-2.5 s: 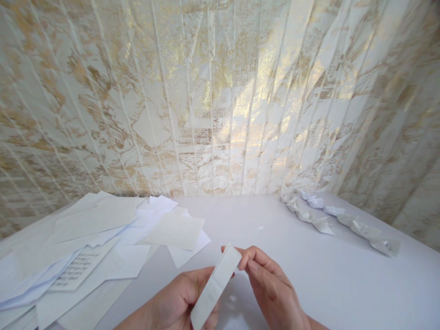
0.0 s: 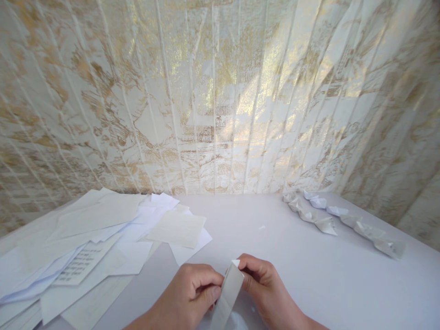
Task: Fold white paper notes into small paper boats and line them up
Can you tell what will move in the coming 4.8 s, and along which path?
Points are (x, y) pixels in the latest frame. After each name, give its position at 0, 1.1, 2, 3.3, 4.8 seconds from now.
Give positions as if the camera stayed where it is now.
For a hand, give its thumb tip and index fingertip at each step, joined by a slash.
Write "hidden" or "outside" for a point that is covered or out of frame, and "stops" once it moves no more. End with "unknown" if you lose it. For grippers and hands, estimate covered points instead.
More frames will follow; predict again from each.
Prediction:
folded white paper note: (228, 295) (225, 297) (226, 274) (225, 290) (231, 294)
left hand: (224, 289)/(230, 309) (226, 293)/(224, 308) (208, 290)/(215, 299) (224, 275)/(226, 276) (227, 295)/(222, 277)
right hand: (229, 275)/(231, 285) (232, 283)/(238, 288) (229, 290)/(218, 263) (241, 286)/(226, 281) (240, 285)/(227, 279)

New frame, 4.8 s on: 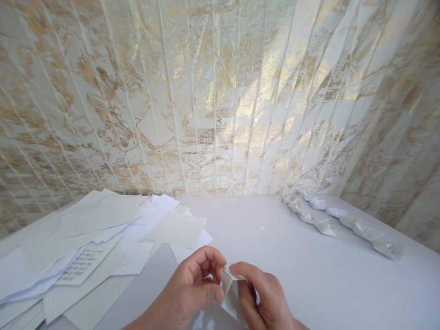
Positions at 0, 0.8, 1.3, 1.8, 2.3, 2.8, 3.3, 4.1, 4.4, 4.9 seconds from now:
folded white paper note: (232, 292) (232, 293) (230, 292) (223, 302) (222, 268) (225, 294) (220, 305) (220, 308) (220, 307) (224, 309)
left hand: (227, 292)/(222, 276) (225, 290)/(226, 302) (225, 285)/(212, 290) (214, 278)/(213, 294) (217, 254)/(206, 273) (228, 299)/(217, 311) (202, 300)/(218, 298) (224, 291)/(216, 292) (225, 289)/(216, 291) (207, 294)/(218, 303)
right hand: (240, 283)/(227, 277) (247, 285)/(229, 274) (241, 282)/(230, 270) (236, 287)/(220, 286) (227, 301)/(237, 270) (245, 295)/(232, 294) (231, 293)/(224, 302) (238, 294)/(228, 301) (241, 298)/(227, 308) (239, 298)/(234, 319)

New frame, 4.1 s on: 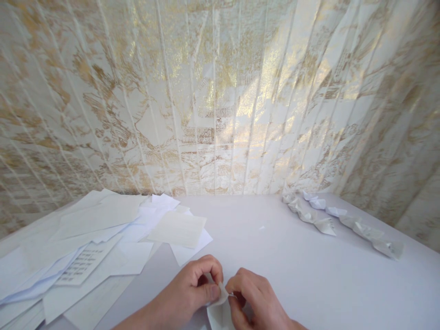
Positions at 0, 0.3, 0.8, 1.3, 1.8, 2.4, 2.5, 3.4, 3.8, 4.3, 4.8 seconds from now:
folded white paper note: (220, 309) (220, 308) (224, 309) (223, 310) (221, 303) (227, 290) (225, 286) (225, 284) (225, 284) (224, 282) (224, 287)
left hand: (224, 292)/(216, 293) (225, 289)/(216, 291) (207, 294)/(218, 303) (211, 291)/(217, 311) (210, 299)/(221, 308) (213, 290)/(217, 304) (217, 290)/(214, 304) (224, 284)/(208, 298) (226, 280)/(209, 292) (223, 274)/(214, 260) (227, 275)/(228, 282)
right hand: (238, 295)/(228, 302) (241, 299)/(227, 309) (239, 298)/(234, 319) (241, 300)/(227, 306) (239, 299)/(227, 313) (231, 282)/(235, 291) (231, 279)/(235, 284) (232, 279)/(242, 292) (232, 276)/(243, 290) (234, 276)/(243, 289) (230, 281)/(241, 294)

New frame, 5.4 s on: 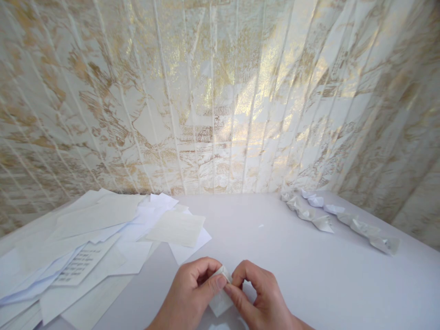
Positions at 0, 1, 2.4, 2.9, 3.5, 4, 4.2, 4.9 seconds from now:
folded white paper note: (221, 291) (215, 292) (231, 273) (230, 276) (224, 291) (225, 280) (224, 282) (216, 272)
left hand: (227, 275)/(222, 289) (219, 273)/(210, 292) (227, 276)/(217, 292) (225, 280)/(212, 287) (220, 269)/(211, 284) (240, 296)/(236, 283) (237, 296)/(235, 291) (209, 254)/(208, 251)
right hand: (227, 283)/(239, 298) (224, 290)/(236, 306) (238, 258)/(246, 277) (236, 262)/(246, 282) (231, 275)/(244, 296) (236, 267)/(243, 287) (232, 273)/(240, 293) (225, 279)/(235, 305)

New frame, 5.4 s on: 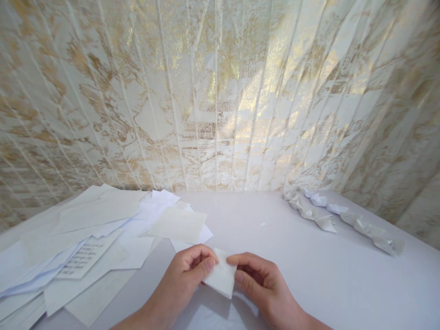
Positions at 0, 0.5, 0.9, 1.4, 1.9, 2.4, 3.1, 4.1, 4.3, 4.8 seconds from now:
folded white paper note: (221, 273) (223, 263) (223, 262) (226, 264) (228, 268) (228, 268) (228, 273) stops
left hand: (219, 262)/(218, 268) (221, 276)/(223, 257) (221, 270)/(225, 258) (216, 267)/(221, 269) (219, 271)/(211, 277) (220, 267)/(214, 263) (228, 268)/(224, 265) (227, 269)/(223, 273) (229, 271)/(224, 275) (229, 271)/(221, 271)
right hand: (233, 271)/(226, 268) (234, 272)/(230, 258) (231, 275)/(229, 260) (234, 272)/(228, 268) (234, 270)/(236, 280) (237, 264)/(242, 277) (232, 269)/(241, 283) (231, 269)/(244, 281) (230, 270)/(243, 282) (231, 271)/(243, 277)

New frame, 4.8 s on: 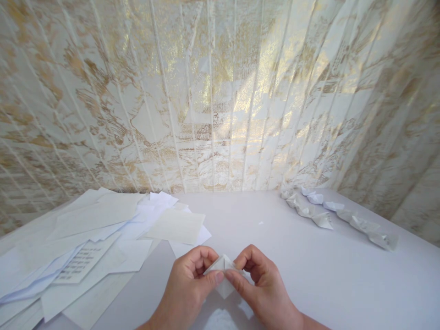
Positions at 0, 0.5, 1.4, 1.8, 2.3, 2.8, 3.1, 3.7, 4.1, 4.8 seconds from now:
folded white paper note: (224, 275) (223, 272) (225, 274) (223, 298) (223, 260) (228, 264) (228, 265) (224, 258) stops
left hand: (226, 270)/(219, 270) (222, 269)/(211, 259) (216, 268)/(212, 251) (222, 291)/(220, 292) (220, 257)/(216, 265) (226, 270)/(224, 262) (220, 272)/(224, 268) (218, 260)/(215, 272) (220, 261)/(215, 272) (221, 262)/(212, 273)
right hand: (228, 270)/(241, 276) (230, 270)/(242, 273) (231, 264)/(248, 263) (233, 287)/(239, 279) (222, 288)/(226, 276) (232, 259)/(234, 268) (238, 268)/(234, 273) (229, 263)/(234, 272) (228, 258)/(236, 269) (229, 259)/(239, 270)

